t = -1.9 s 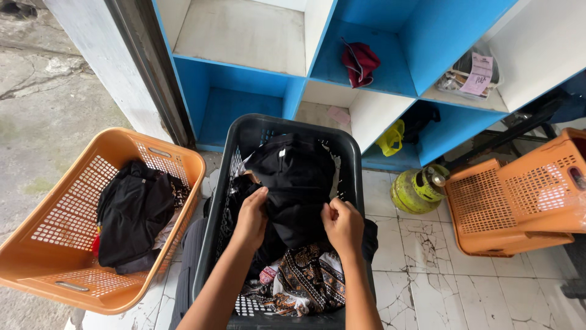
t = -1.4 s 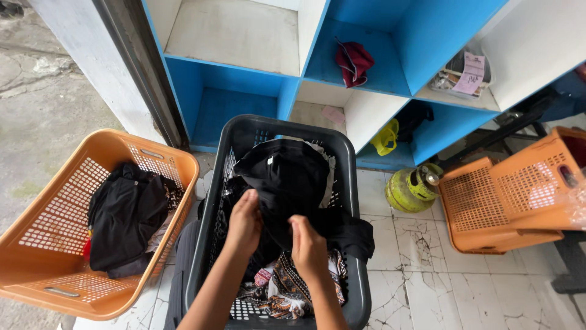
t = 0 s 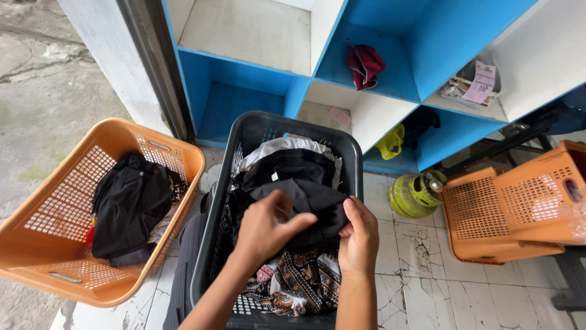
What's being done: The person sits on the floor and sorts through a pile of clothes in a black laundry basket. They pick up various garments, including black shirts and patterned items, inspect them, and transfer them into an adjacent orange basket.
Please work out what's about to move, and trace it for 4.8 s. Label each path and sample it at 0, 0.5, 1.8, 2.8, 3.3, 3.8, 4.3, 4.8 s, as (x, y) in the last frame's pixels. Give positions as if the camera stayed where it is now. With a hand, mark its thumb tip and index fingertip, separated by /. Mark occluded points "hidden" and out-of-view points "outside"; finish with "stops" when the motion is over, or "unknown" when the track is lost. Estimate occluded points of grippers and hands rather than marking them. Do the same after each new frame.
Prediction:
black garment with white tag and zipper: (298, 202) (297, 202) (311, 205) (304, 204) (302, 203) (298, 203) (306, 209) (304, 204)
left hand: (301, 212)/(281, 212) (273, 197)/(288, 200) (289, 192)/(289, 184) (292, 206)/(311, 210) (288, 209)/(308, 213) (297, 216)/(307, 208) (312, 217)/(300, 219) (303, 225)/(298, 230)
right hand: (350, 203)/(346, 211) (322, 208)/(326, 216) (403, 229)/(399, 219) (349, 220)/(339, 224) (350, 210)/(338, 216) (325, 234)/(329, 228) (356, 229)/(340, 224) (345, 229)/(344, 217)

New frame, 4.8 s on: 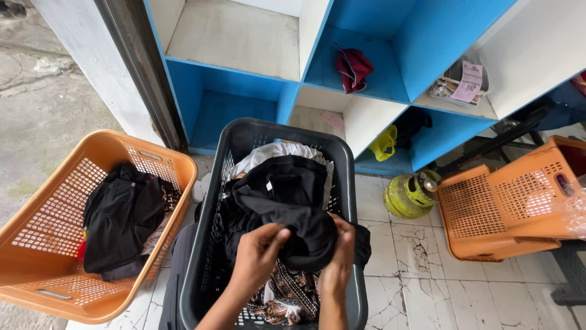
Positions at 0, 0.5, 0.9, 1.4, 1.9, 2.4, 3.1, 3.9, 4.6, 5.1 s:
black garment with white tag and zipper: (289, 211) (271, 211) (278, 216) (290, 221) (308, 224) (304, 214) (290, 212) (295, 214) stops
left hand: (288, 233)/(284, 238) (192, 204)/(201, 221) (244, 188)/(250, 202) (288, 218)/(298, 225) (294, 214)/(295, 209) (263, 172)/(261, 160) (313, 221)/(317, 228) (312, 261)/(305, 236) (300, 250)/(299, 213) (312, 276)/(316, 231)
right hand: (333, 234)/(332, 222) (304, 215)/(301, 218) (327, 220)/(332, 212) (311, 253)/(313, 241) (418, 268)/(430, 251) (470, 295)/(474, 294) (344, 231)/(354, 223) (335, 237)/(332, 227) (331, 235)/(344, 227) (345, 258)/(345, 243)

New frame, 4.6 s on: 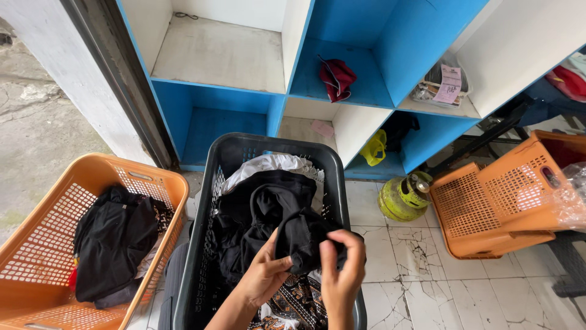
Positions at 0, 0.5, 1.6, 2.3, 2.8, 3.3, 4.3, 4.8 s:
black garment with white tag and zipper: (286, 224) (284, 226) (277, 229) (269, 227) (281, 236) (263, 193) (278, 208) (277, 213)
left hand: (291, 258)/(289, 222) (304, 283)/(307, 238) (262, 261)/(277, 250) (243, 225)/(249, 204) (267, 225)/(256, 186) (242, 172)/(238, 120) (225, 259)/(240, 238) (266, 299)/(262, 263)
right hand: (321, 241)/(333, 232) (337, 263)/(337, 248) (335, 264)/(355, 236) (285, 272)/(292, 250) (300, 239)/(311, 202) (291, 250)/(315, 191) (320, 223)/(315, 200) (289, 275)/(282, 232)

